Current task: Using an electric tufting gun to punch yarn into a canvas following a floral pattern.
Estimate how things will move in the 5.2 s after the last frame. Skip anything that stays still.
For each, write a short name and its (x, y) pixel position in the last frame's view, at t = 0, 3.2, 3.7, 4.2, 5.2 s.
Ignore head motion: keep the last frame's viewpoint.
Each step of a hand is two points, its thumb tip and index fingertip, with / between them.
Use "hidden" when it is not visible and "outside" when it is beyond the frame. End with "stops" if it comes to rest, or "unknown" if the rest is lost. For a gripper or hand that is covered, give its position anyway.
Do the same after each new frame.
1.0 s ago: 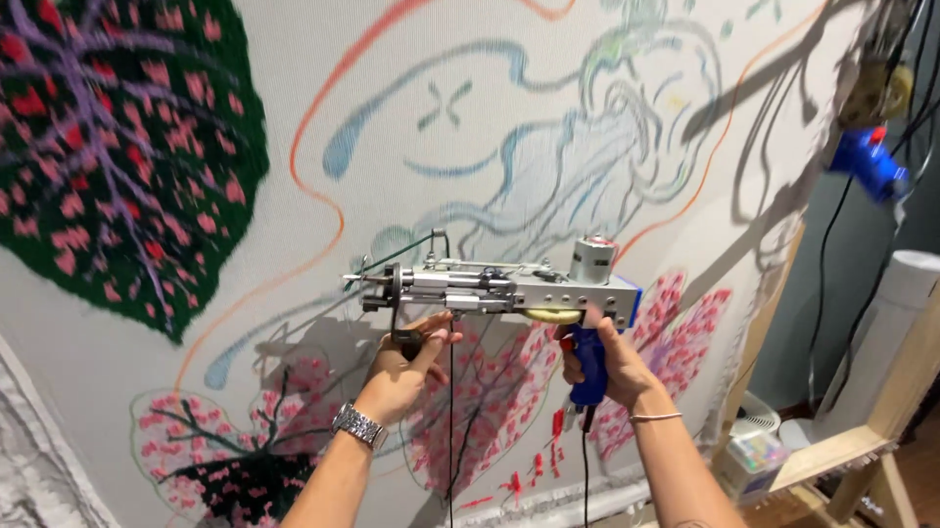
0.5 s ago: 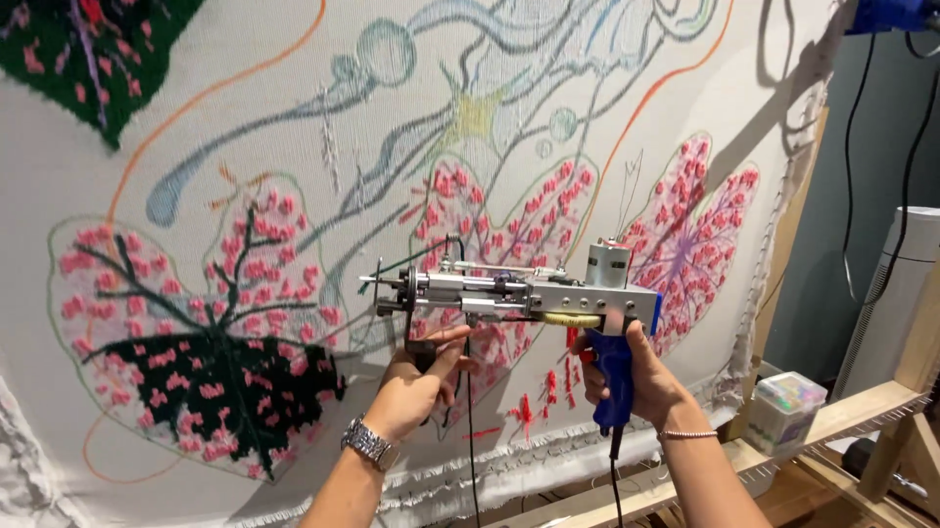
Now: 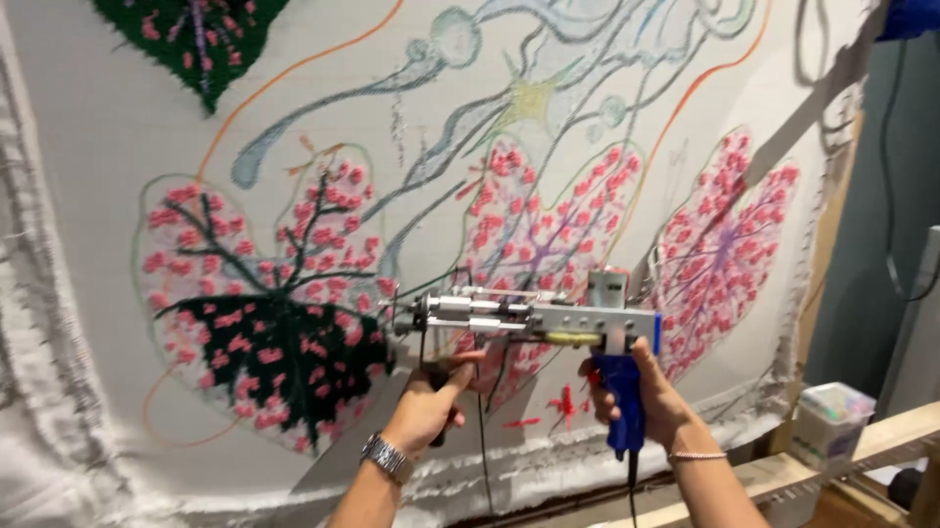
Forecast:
silver and blue tufting gun: (555, 321) (524, 336) (527, 333) (520, 326) (561, 365)
left hand: (470, 368)/(481, 360) (446, 370)/(456, 368) (446, 369)/(456, 368) (449, 362)/(459, 360) (477, 404)/(470, 373)

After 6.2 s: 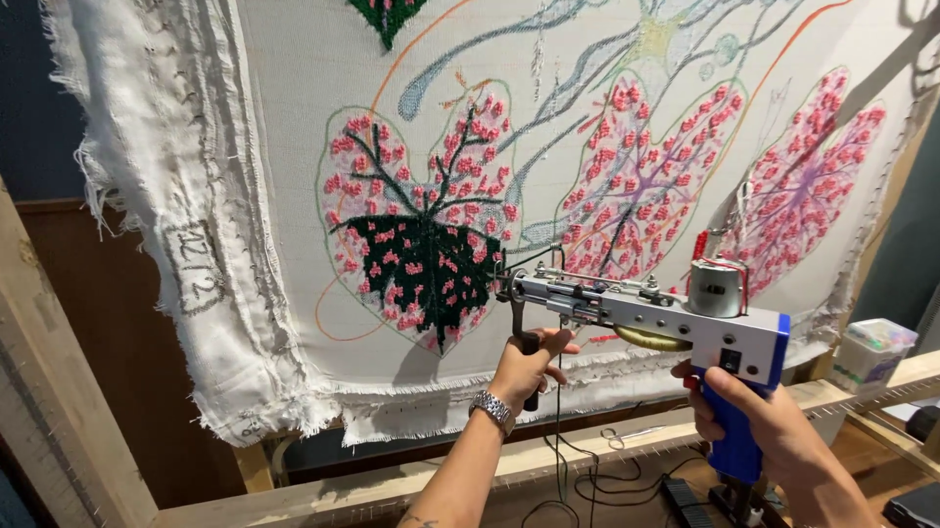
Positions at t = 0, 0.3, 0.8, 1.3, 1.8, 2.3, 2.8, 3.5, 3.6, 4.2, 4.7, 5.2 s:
silver and blue tufting gun: (634, 314) (638, 309) (621, 291) (584, 254) (577, 256) (563, 257) (574, 263) (575, 262) (571, 261) (529, 252) (534, 253) (569, 250)
left hand: (567, 332)/(572, 341) (571, 320)/(575, 330) (555, 302)/(561, 314) (520, 278)/(518, 301) (515, 280)/(515, 296) (506, 274)/(511, 294) (506, 276)/(513, 296) (506, 279)/(512, 298) (505, 277)/(512, 297) (484, 260)/(489, 273) (487, 256)/(489, 271) (502, 260)/(519, 264)
right hand: (713, 374)/(686, 377) (718, 371)/(689, 371) (682, 361)/(669, 353) (633, 341)/(623, 326) (627, 342)/(619, 326) (609, 349)/(603, 328) (621, 357)/(614, 331) (619, 356)/(613, 333) (614, 354)/(609, 332) (546, 329)/(541, 307) (552, 335)/(546, 320) (606, 337)/(594, 310)

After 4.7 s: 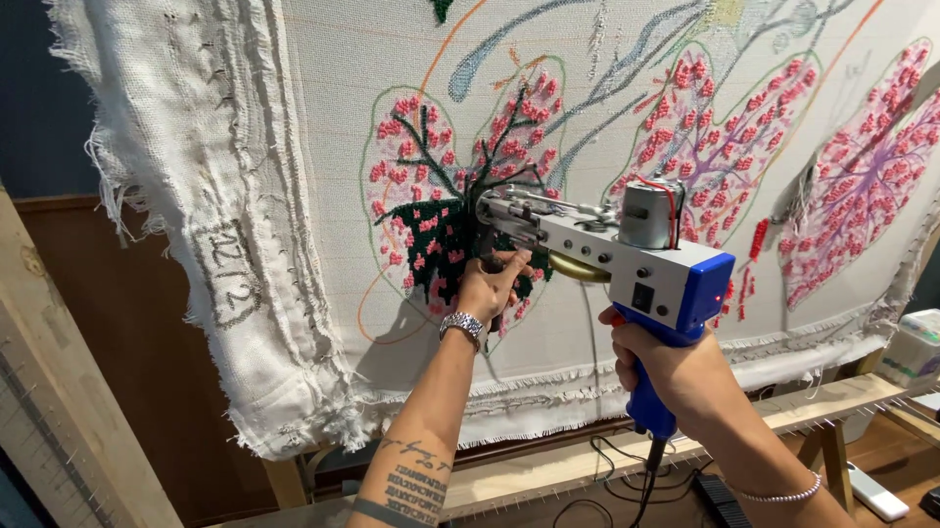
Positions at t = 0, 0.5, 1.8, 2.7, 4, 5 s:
silver and blue tufting gun: (585, 248) (626, 245) (716, 243) (736, 201) (733, 209) (741, 299)
left hand: (528, 252)/(527, 266) (548, 256)/(563, 259) (587, 283)/(553, 254) (756, 425)/(764, 413) (756, 432)/(767, 424) (633, 336)/(635, 311)
right hand: (616, 339)/(608, 323) (677, 341)/(658, 310) (790, 338)/(754, 318) (805, 309)/(755, 284) (798, 317)/(754, 290) (834, 398)/(792, 373)

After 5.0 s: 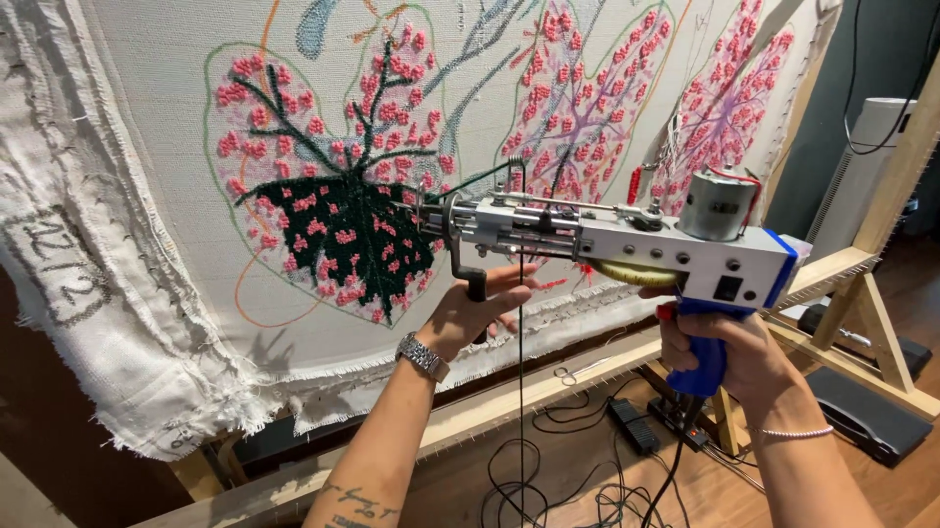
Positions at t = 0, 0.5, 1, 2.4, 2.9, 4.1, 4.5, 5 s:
silver and blue tufting gun: (617, 245) (629, 256) (633, 263) stops
left hand: (526, 292)/(530, 268) (528, 306)/(542, 300) (536, 317)/(549, 313) (535, 312)/(547, 315) (533, 311)/(542, 311) (535, 319)/(543, 317) (533, 315)/(544, 321) (538, 323)/(543, 322)
right hand: (694, 323)/(663, 306) (710, 336)/(661, 321) (707, 333)/(665, 328) (709, 336)/(659, 327) (708, 338)/(662, 329) (707, 339)/(661, 330) stops

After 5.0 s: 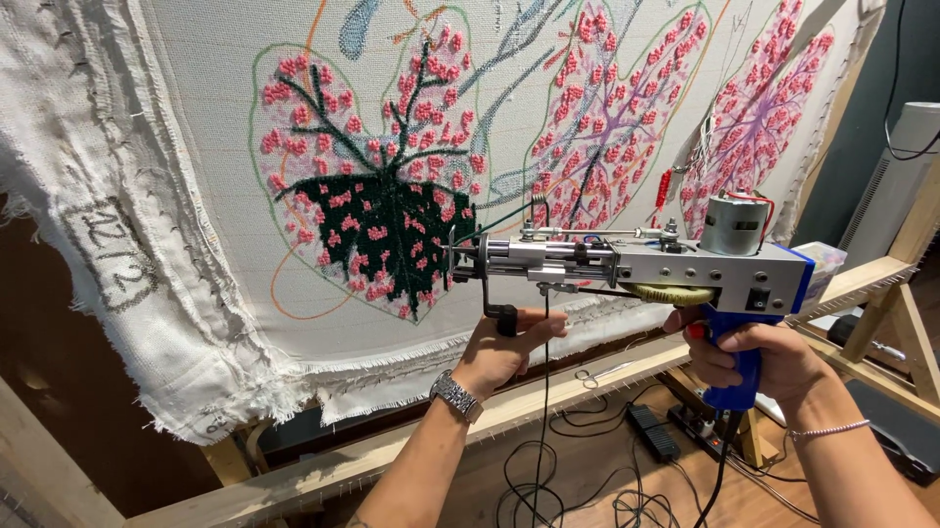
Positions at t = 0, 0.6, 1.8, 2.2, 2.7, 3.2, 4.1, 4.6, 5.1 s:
silver and blue tufting gun: (649, 267) (615, 225) (564, 208) (557, 204) (541, 198) (509, 207) (538, 199) (579, 210) (594, 206)
left hand: (558, 321)/(563, 321) (482, 259)/(479, 266) (452, 252)/(454, 262) (470, 251)/(480, 269) (455, 242)/(468, 265) (430, 235)/(440, 241) (445, 231)/(453, 254) (502, 266)/(513, 268) (514, 280)/(515, 290)
right hand: (733, 343)/(677, 327) (684, 314)/(651, 297) (640, 293)/(605, 278) (628, 290)/(591, 277) (594, 285)/(568, 268) (535, 286)/(524, 275) (574, 294)/(551, 269) (651, 305)/(608, 278) (675, 300)/(659, 285)

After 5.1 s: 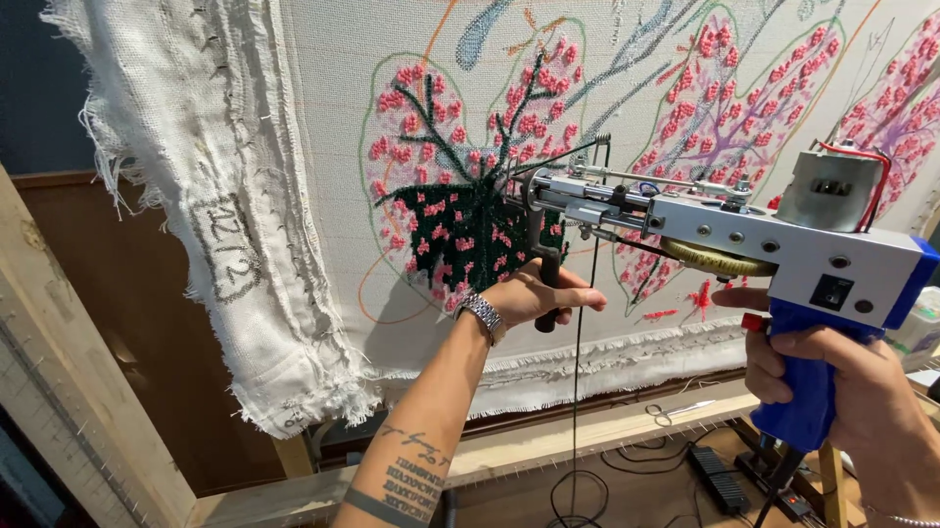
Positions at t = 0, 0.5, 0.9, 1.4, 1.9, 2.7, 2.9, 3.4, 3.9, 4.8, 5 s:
silver and blue tufting gun: (699, 226) (682, 228) (667, 216) (625, 206) (626, 203) (688, 224) (705, 229) (676, 231) (664, 222) (614, 216) (626, 207)
left hand: (601, 295)/(598, 305) (594, 303)/(587, 307) (591, 291)/(581, 295) (567, 252)/(561, 252) (562, 251)/(558, 249) (591, 274)/(602, 278) (603, 283)/(610, 291) (595, 291)/(600, 297) (584, 272)/(589, 281) (556, 255)/(551, 260) (560, 246)/(554, 253)
right hand: (788, 337)/(767, 319) (764, 332)/(714, 306) (745, 323)/(692, 292) (662, 301)/(643, 286) (660, 301)/(641, 291) (763, 333)/(705, 300) (788, 343)/(742, 321) (764, 338)/(707, 306) (733, 326)/(684, 295) (650, 313)/(630, 301) (662, 307)/(643, 297)

